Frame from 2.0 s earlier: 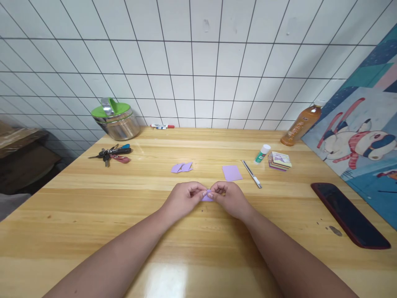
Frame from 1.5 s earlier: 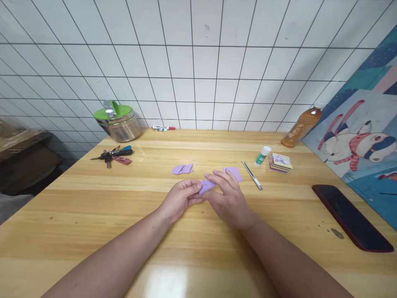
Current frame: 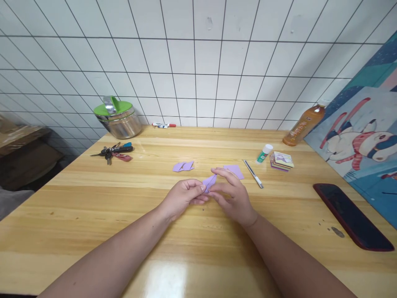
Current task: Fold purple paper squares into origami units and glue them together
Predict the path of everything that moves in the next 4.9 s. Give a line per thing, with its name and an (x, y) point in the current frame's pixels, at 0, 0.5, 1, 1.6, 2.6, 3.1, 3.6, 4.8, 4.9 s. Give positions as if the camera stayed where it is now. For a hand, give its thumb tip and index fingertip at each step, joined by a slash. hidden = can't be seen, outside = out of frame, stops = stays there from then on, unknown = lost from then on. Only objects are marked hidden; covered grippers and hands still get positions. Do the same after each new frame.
left hand: (207, 186)/(207, 190) (210, 187)/(210, 191) (210, 190)/(209, 196) (208, 187)/(209, 192) (210, 190)/(209, 197) (211, 193)/(211, 201) (211, 196)/(211, 204) (210, 192)/(205, 194) (211, 193)/(205, 195)
right hand: (213, 192)/(209, 191) (211, 185)/(212, 187) (211, 186)/(213, 189) (208, 187)/(208, 186) (210, 185)/(209, 187) (211, 184)/(209, 186) (217, 179)/(218, 186) (212, 190)/(210, 176) (210, 192)/(209, 179)

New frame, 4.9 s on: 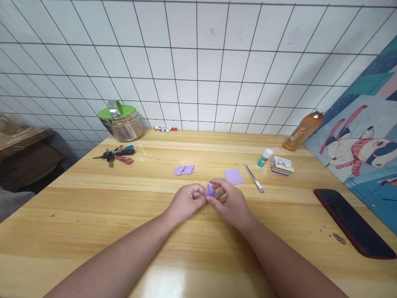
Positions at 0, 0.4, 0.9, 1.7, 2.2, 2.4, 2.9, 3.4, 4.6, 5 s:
left hand: (211, 197)/(205, 199) (209, 193)/(205, 195) (211, 196)/(209, 196) (209, 193)/(205, 192) (209, 192)/(205, 192) (208, 192)/(205, 191) (208, 193)/(209, 189) (209, 194)/(209, 191) stops
right hand: (211, 196)/(210, 183) (216, 194)/(206, 185) (210, 201)/(203, 189) (215, 193)/(213, 185) (215, 197)/(208, 194) (213, 196)/(210, 194) (216, 194)/(213, 178) (214, 195)/(210, 184) (214, 194)/(207, 189) (216, 200)/(206, 194)

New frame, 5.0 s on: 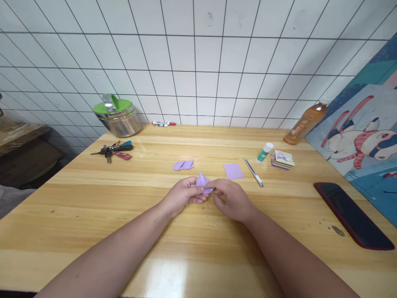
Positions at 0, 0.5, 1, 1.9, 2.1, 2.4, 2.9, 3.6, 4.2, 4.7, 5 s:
left hand: (207, 189)/(207, 187) (208, 190)/(209, 189) (211, 191)/(211, 186) (212, 194)/(212, 189) (213, 195)/(213, 190) (213, 193)/(212, 189) (214, 193)/(212, 190) (211, 191)/(210, 190) (209, 190)/(208, 177) (212, 185)/(214, 191) (216, 193)/(214, 199)
right hand: (215, 194)/(205, 189) (212, 191)/(209, 192) (213, 189)/(208, 186) (210, 191)/(209, 190) (210, 191)/(206, 190) (209, 191)/(207, 188) (209, 190)/(213, 191) (210, 190)/(208, 190) (211, 189)/(206, 181) (211, 180)/(211, 186) (212, 182)/(211, 185)

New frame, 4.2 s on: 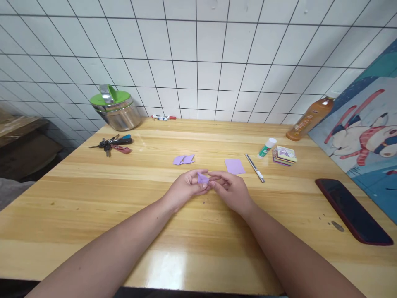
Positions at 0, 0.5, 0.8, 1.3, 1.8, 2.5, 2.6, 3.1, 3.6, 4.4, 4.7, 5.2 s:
partly folded purple origami paper: (203, 180) (207, 173) (210, 179) (211, 177) (212, 177) (209, 176) (209, 177) (210, 183) (210, 183) (209, 183) (213, 187) (213, 191)
left hand: (210, 185)/(208, 172) (213, 180)/(215, 185) (216, 187)/(214, 194) (214, 183)/(216, 186) (216, 185)/(215, 186) (213, 182)/(208, 187) (214, 182)/(208, 184) (214, 185)/(209, 187) (213, 185)/(209, 186) (212, 185)/(212, 189) (211, 184)/(211, 189) (212, 187)/(211, 193)
right hand: (212, 184)/(207, 176) (212, 175)/(212, 180) (213, 177)/(212, 180) (213, 175)/(213, 177) (215, 174)/(217, 179) (210, 181)/(211, 182) (209, 182)/(211, 184) (215, 178)/(216, 181) (217, 176)/(219, 180) (212, 180)/(211, 181) (211, 178)/(211, 181) (209, 183)/(210, 184)

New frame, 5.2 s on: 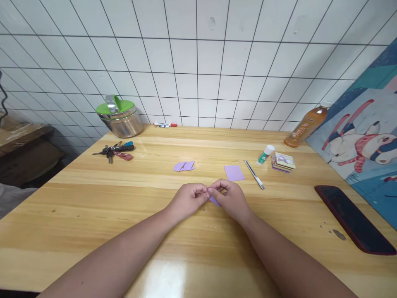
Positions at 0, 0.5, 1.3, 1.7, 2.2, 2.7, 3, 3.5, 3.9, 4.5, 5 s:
partly folded purple origami paper: (213, 198) (212, 199) (212, 198) (210, 195) (210, 196) (211, 193) (208, 192) (208, 193) (206, 190) stops
left hand: (212, 194)/(211, 200) (210, 196)/(210, 202) (214, 197)/(213, 205) (209, 191)/(211, 199) (210, 191)/(209, 196) (209, 193)/(212, 194) (206, 192)/(211, 192) (205, 190)/(209, 192) (207, 183)/(206, 185) stops
right hand: (209, 189)/(210, 191) (212, 191)/(214, 194) (212, 190)/(213, 193) (209, 196)/(206, 187) (213, 186)/(212, 193) (209, 194)/(206, 191) (212, 191)/(206, 187) (211, 192)/(207, 190) (217, 191)/(207, 180) (215, 191)/(208, 187) (214, 192)/(207, 190)

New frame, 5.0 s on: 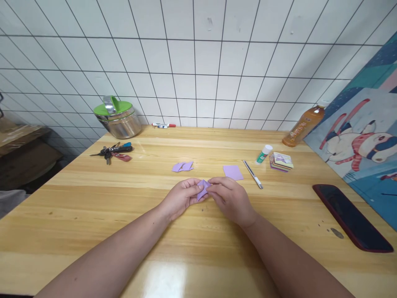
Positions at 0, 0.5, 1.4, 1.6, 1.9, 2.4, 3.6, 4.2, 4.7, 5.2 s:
partly folded purple origami paper: (203, 190) (202, 191) (204, 187) (205, 187) (206, 186) (205, 186) (208, 188) (212, 189) (211, 190) (210, 193)
left hand: (205, 187)/(207, 185) (205, 185)/(207, 187) (211, 192)/(210, 182) (211, 191)/(210, 184) (212, 191)/(210, 181) (210, 189)/(210, 183) (212, 189)/(210, 196) (214, 197)/(215, 205) (214, 197)/(212, 199) (215, 198)/(212, 204)
right hand: (212, 192)/(205, 190) (210, 191)/(205, 187) (209, 190)/(209, 189) (208, 190)/(209, 189) (209, 187)/(213, 186) (208, 188)/(208, 185) (211, 184)/(212, 186) (215, 182)/(218, 188) (213, 185)/(216, 191) (211, 186)/(216, 192)

